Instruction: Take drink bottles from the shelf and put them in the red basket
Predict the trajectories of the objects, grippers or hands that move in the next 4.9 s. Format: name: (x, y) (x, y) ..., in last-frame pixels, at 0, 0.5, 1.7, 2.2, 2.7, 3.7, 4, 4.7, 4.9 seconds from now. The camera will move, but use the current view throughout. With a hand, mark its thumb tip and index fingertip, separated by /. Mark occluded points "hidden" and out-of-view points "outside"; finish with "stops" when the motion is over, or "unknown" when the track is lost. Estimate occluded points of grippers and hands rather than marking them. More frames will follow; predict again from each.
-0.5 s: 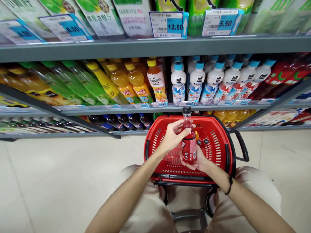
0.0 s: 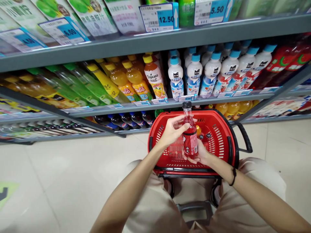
left hand: (193, 125)/(195, 119) (196, 132)/(197, 123) (190, 123)/(195, 123) (188, 121)/(194, 121) (180, 116)/(187, 116) (180, 118)/(185, 115) (183, 121)/(186, 114) stops
right hand: (190, 136)/(178, 151) (193, 139)/(185, 149) (193, 139)/(185, 154) (192, 140)/(184, 152) (194, 138)/(186, 145) (193, 142)/(189, 142) (192, 143)/(188, 142) (193, 141)/(188, 146) (195, 140)/(189, 148)

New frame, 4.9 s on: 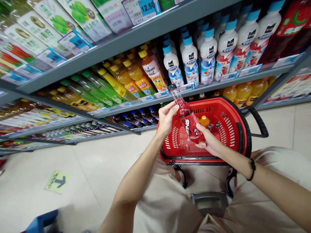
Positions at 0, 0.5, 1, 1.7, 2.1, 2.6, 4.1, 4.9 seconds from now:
red Sting drink bottle with black cap: (187, 116) (188, 116) (190, 116) (184, 115) (181, 113) (181, 113) (181, 112) (183, 115)
left hand: (179, 105)/(181, 100) (179, 105)/(180, 100) (180, 105)/(180, 101) (175, 101)/(177, 102) (170, 99)/(172, 101) (167, 99)/(171, 98) (160, 98)/(166, 99) (162, 99)/(168, 100)
right hand: (195, 124)/(191, 134) (197, 121)/(193, 136) (200, 120)/(191, 135) (197, 122)/(193, 133) (191, 130)/(190, 127) (191, 133)/(197, 124) (198, 127)/(200, 121) (204, 119)/(198, 130)

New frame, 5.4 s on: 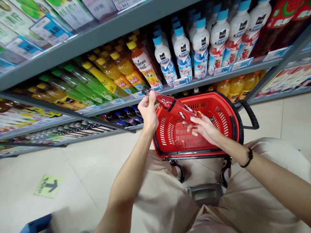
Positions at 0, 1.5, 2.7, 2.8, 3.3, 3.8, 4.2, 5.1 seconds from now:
red Sting drink bottle with black cap: (175, 108) (177, 109) (199, 124) (199, 124) (198, 124) (208, 123) stops
left hand: (152, 91)/(158, 93) (160, 93)/(164, 98) (196, 124)/(191, 121) (197, 124)/(192, 121) (198, 123)/(192, 123) (174, 110)/(174, 111) (178, 105)/(179, 109) (188, 103)/(191, 106)
right hand: (190, 119)/(188, 117) (198, 111)/(200, 125) (220, 122)/(218, 118) (219, 122)/(217, 118) (214, 121)/(213, 119) (215, 122)/(221, 127) (208, 46)/(206, 58) unknown

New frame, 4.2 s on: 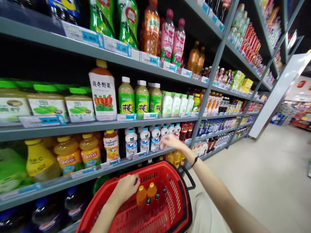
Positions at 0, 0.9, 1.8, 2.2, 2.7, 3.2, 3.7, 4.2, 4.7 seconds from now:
red Sting drink bottle with black cap: hidden hidden (203, 49) (202, 84) (145, 173) (141, 173) (145, 173) (145, 176) (143, 179)
left hand: (137, 179)/(137, 184) (148, 174)/(149, 177) (148, 176)/(149, 181) (148, 178)/(149, 183) (139, 159)/(148, 162) (138, 159)/(140, 157) (138, 162)/(140, 158) (141, 162)/(143, 160) (136, 160)/(139, 160)
right hand: (161, 142)/(161, 146) (182, 62)/(183, 67) (195, 50)/(198, 59) (188, 99)/(191, 97) (142, 189)/(144, 181) (140, 192)/(146, 180) (152, 174)/(145, 184) (150, 182)/(140, 195) (150, 186)/(140, 197)

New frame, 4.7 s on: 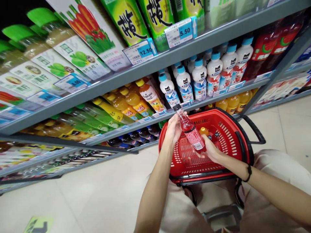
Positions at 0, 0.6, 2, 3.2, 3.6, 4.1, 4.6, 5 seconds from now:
right hand: (199, 135)/(190, 143) (198, 137)/(188, 145) (198, 136)/(190, 146) (197, 136)/(189, 150) (197, 137)/(189, 149) (197, 137)/(189, 143) (199, 136)/(189, 143) (197, 135)/(191, 141)

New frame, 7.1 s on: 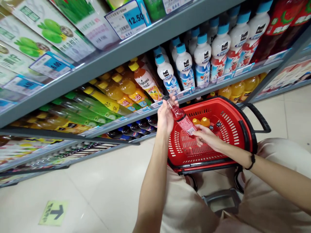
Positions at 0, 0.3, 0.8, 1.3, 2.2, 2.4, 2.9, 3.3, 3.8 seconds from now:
left hand: (165, 99)/(172, 97) (163, 99)/(171, 97) (157, 100)/(166, 96) (156, 100)/(165, 95) (154, 100)/(162, 96) (155, 99)/(162, 95) (154, 99)/(161, 97) stops
right hand: (191, 132)/(192, 129) (189, 136)/(191, 130) (190, 134)/(192, 130) (195, 126)/(198, 133) (197, 124)/(194, 139) (196, 125)/(194, 132) (194, 130)/(195, 131) (197, 124)/(192, 136) (198, 123)/(198, 141)

